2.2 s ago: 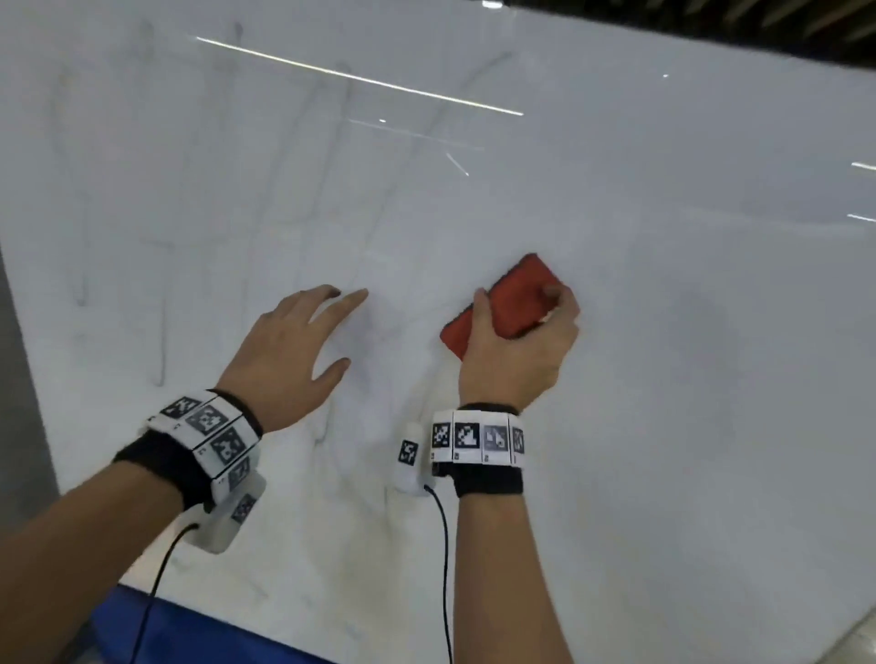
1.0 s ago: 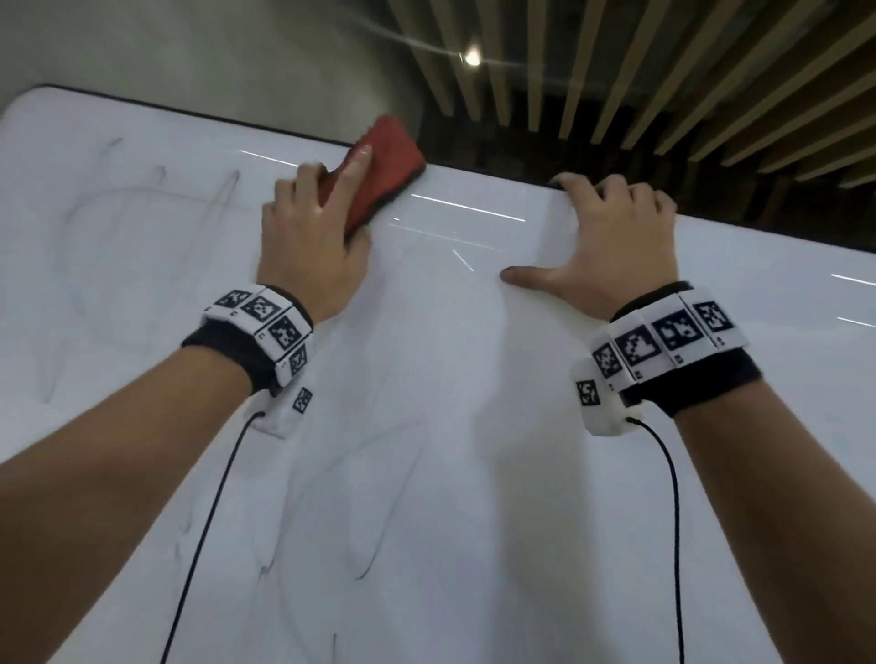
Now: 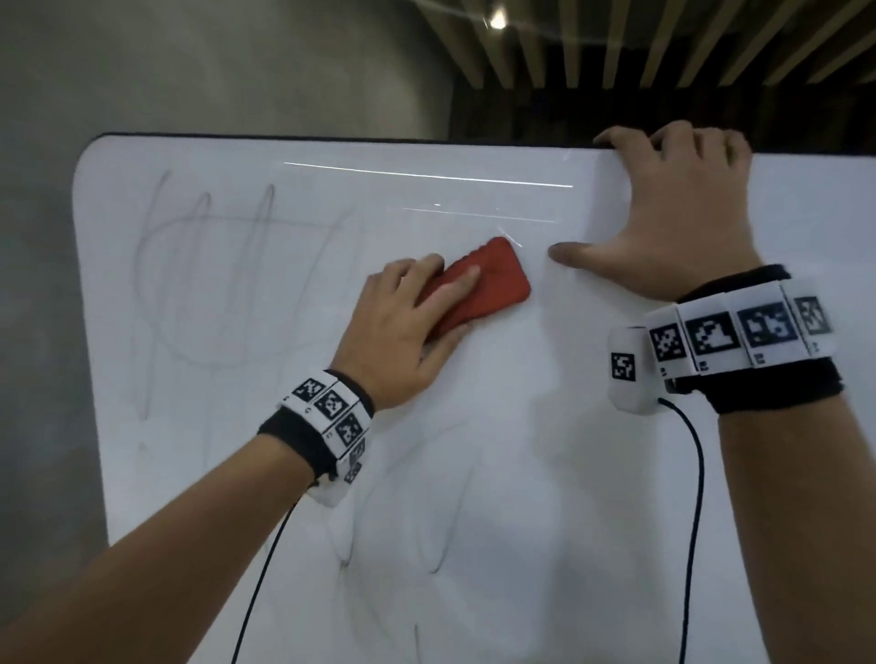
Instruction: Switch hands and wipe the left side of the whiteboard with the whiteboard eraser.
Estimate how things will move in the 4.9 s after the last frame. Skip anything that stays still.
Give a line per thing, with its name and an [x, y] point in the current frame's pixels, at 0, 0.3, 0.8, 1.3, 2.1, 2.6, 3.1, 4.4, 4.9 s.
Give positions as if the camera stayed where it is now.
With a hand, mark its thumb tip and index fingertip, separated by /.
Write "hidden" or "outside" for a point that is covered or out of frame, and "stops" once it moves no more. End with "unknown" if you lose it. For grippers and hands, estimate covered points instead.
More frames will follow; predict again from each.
red whiteboard eraser: [468, 288] [303, 194] [279, 186] [205, 197] [292, 213] [163, 184] [121, 229] [223, 239] [240, 249]
left hand: [458, 317]/[459, 265] [320, 221]/[288, 187] [295, 212]/[261, 179] [222, 216]/[189, 195] [291, 246]/[280, 201] [178, 209]/[143, 177] [145, 246]/[108, 229] [244, 258]/[211, 232] [262, 271]/[230, 239]
right hand: [558, 241]/[617, 146] [554, 233]/[611, 148] [462, 197]/[496, 140] [448, 188]/[492, 142] [383, 198]/[424, 140] [313, 202]/[349, 133] [312, 205]/[348, 133] [375, 224]/[387, 145] [420, 225]/[458, 135]

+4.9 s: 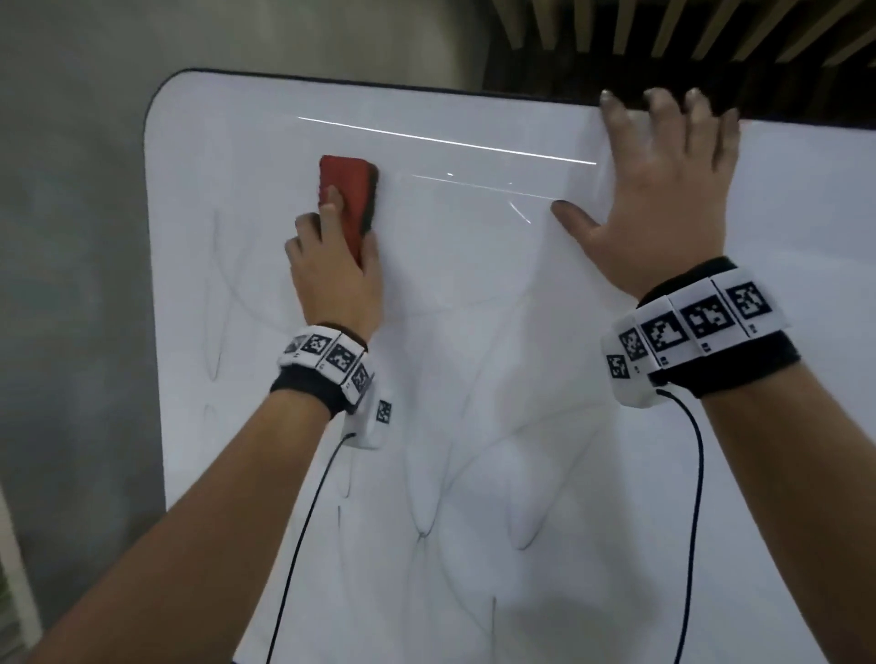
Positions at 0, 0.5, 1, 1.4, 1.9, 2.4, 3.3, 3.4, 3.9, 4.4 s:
red whiteboard eraser: [346, 209] [422, 215] [478, 221] [501, 331] [524, 361] [573, 521] [405, 368] [476, 418] [438, 304] [324, 275]
left hand: [368, 235]/[334, 197] [429, 249]/[408, 203] [486, 259]/[464, 209] [513, 364]/[488, 319] [524, 394]/[512, 346] [566, 542]/[581, 510] [426, 390]/[391, 360] [483, 447]/[463, 406] [443, 336]/[418, 295] [344, 299]/[306, 269]
right hand: [565, 197]/[628, 98] [649, 197]/[711, 107] [677, 234]/[733, 145] [679, 304]/[720, 221] [679, 314]/[716, 239] [664, 325]/[712, 248] [639, 351]/[697, 281] [601, 356]/[645, 285] [530, 275]/[559, 205] [523, 272]/[536, 202]

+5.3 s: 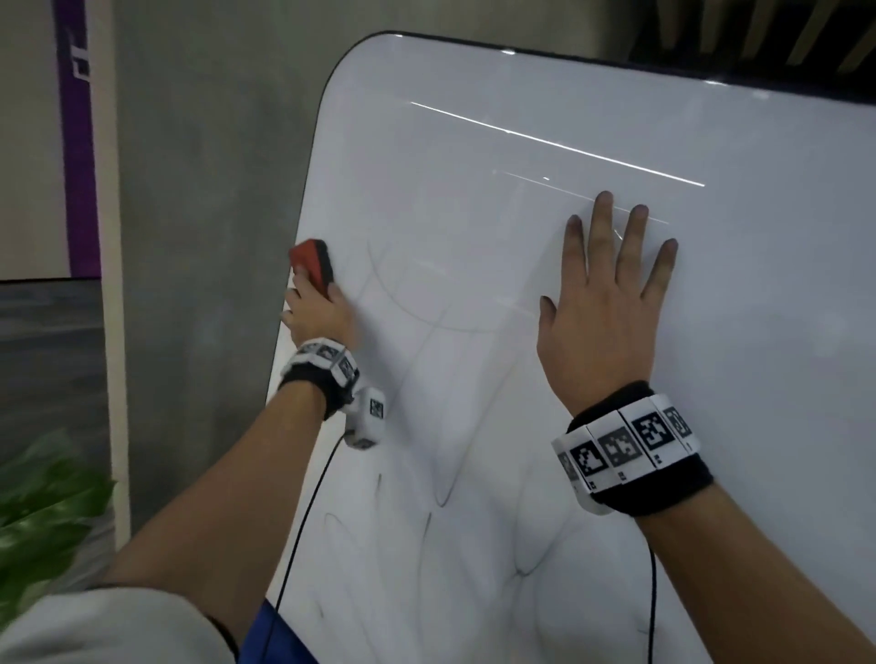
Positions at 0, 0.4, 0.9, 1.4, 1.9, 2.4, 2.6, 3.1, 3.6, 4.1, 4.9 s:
red whiteboard eraser: [313, 271] [364, 262] [419, 309] [470, 325] [538, 365] [599, 495] [403, 358] [418, 440] [461, 434] [493, 523] [533, 508]
left hand: [328, 289]/[298, 273] [374, 286]/[352, 254] [420, 336]/[406, 295] [473, 351]/[453, 306] [536, 400]/[525, 352] [586, 522]/[599, 480] [419, 378]/[388, 346] [428, 465]/[399, 432] [484, 448]/[442, 415] [517, 543]/[473, 504] [569, 536]/[513, 491]
right hand: [555, 294]/[589, 221] [537, 307]/[573, 232] [546, 325]/[571, 252] [555, 351]/[568, 276] [663, 387]/[652, 315] [704, 467]/[749, 395] [707, 474]/[749, 403] [654, 476]/[696, 402] [647, 476]/[683, 410] [677, 521]/[691, 453] [733, 610]/[751, 530]

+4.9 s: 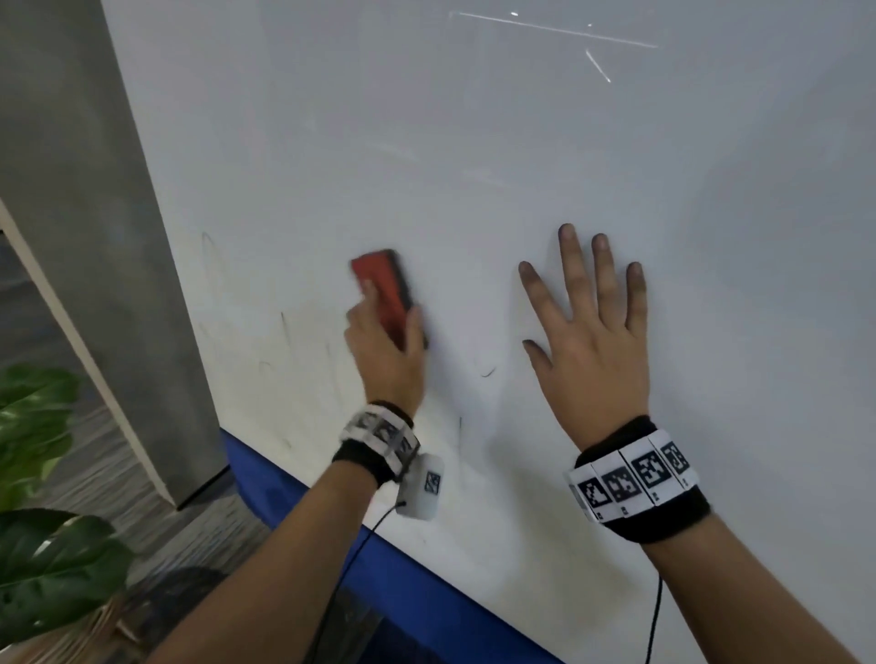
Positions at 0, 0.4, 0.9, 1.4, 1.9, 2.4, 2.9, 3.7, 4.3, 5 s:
red whiteboard eraser: [389, 298] [383, 308] [405, 393] [425, 374] [455, 459] [449, 552] [422, 543] [371, 500] [345, 484] [347, 356]
left hand: [418, 313]/[374, 290] [407, 310]/[363, 302] [423, 390]/[393, 385] [441, 377]/[406, 365] [466, 460]/[433, 454] [441, 534]/[434, 550] [418, 530]/[405, 543] [375, 491]/[360, 498] [344, 479]/[331, 488] [360, 372]/[325, 346]
right hand: [538, 335]/[537, 260] [599, 357]/[609, 282] [588, 365]/[601, 296] [573, 375]/[580, 307] [545, 388]/[548, 330] [538, 416]/[530, 368] [508, 423]/[494, 372] [472, 407]/[441, 361] [410, 393]/[390, 345] [402, 352]/[381, 312]

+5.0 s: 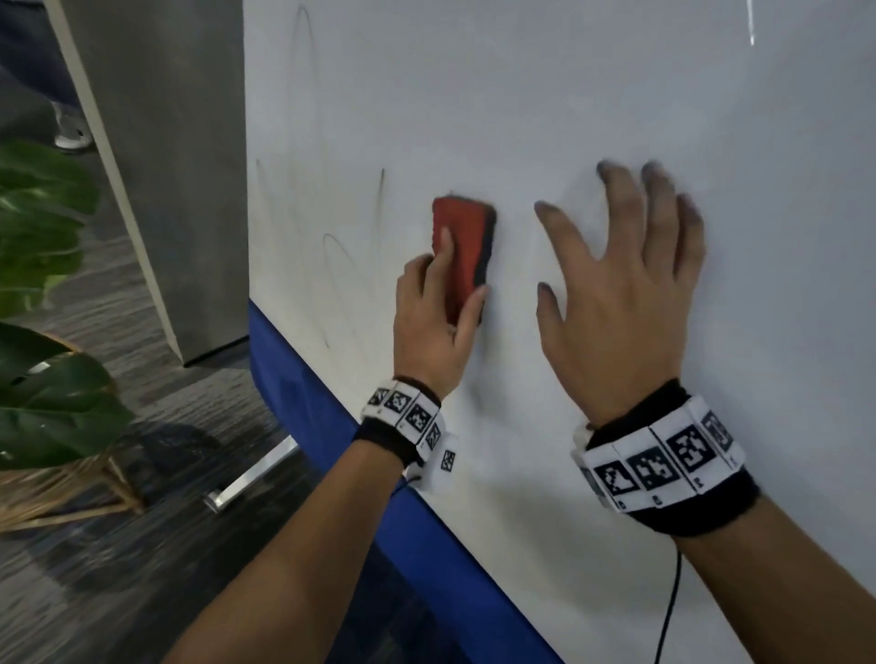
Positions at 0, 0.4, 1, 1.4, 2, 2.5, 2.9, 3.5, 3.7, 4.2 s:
red whiteboard eraser: [463, 260] [392, 229] [372, 252] [361, 376] [328, 346] [308, 333] [283, 188] [337, 43] [268, 135] [313, 123]
left hand: [474, 288]/[437, 236] [410, 244]/[366, 208] [391, 263]/[350, 238] [362, 367]/[345, 373] [327, 335]/[311, 340] [304, 320]/[292, 331] [290, 184]/[265, 181] [343, 56]/[302, 15] [276, 129]/[248, 125] [328, 136]/[284, 103]
right hand: [566, 279]/[566, 205] [537, 276]/[543, 190] [504, 266]/[492, 185] [491, 277]/[481, 202] [466, 283]/[454, 214] [443, 294]/[451, 214] [442, 302]/[445, 224] [436, 279]/[438, 169] [446, 279]/[443, 180] [444, 278]/[446, 179]

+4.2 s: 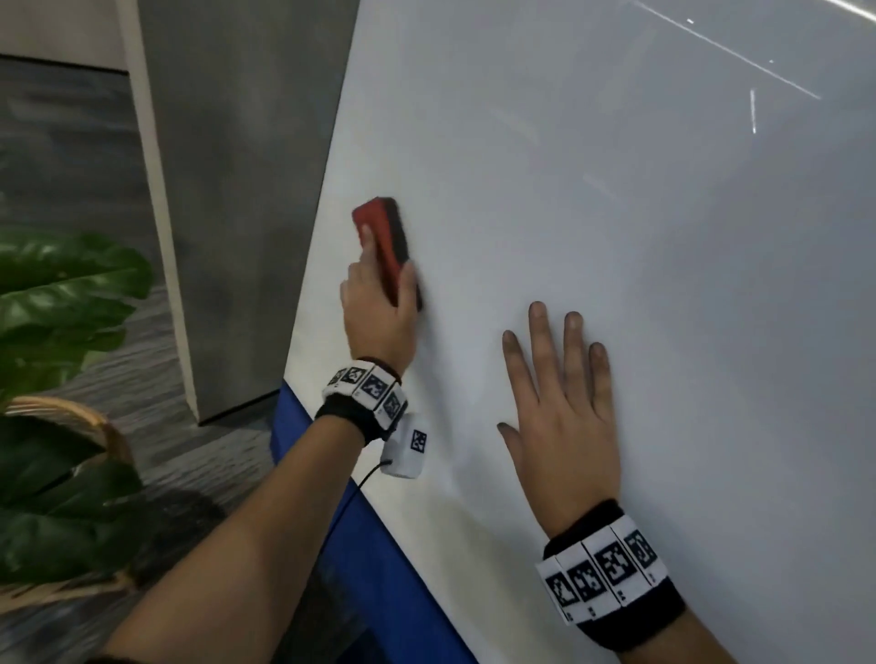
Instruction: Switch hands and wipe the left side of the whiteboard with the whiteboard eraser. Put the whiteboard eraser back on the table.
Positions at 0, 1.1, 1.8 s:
red whiteboard eraser: [386, 251] hidden outside
left hand: [401, 264]/[360, 230] outside outside

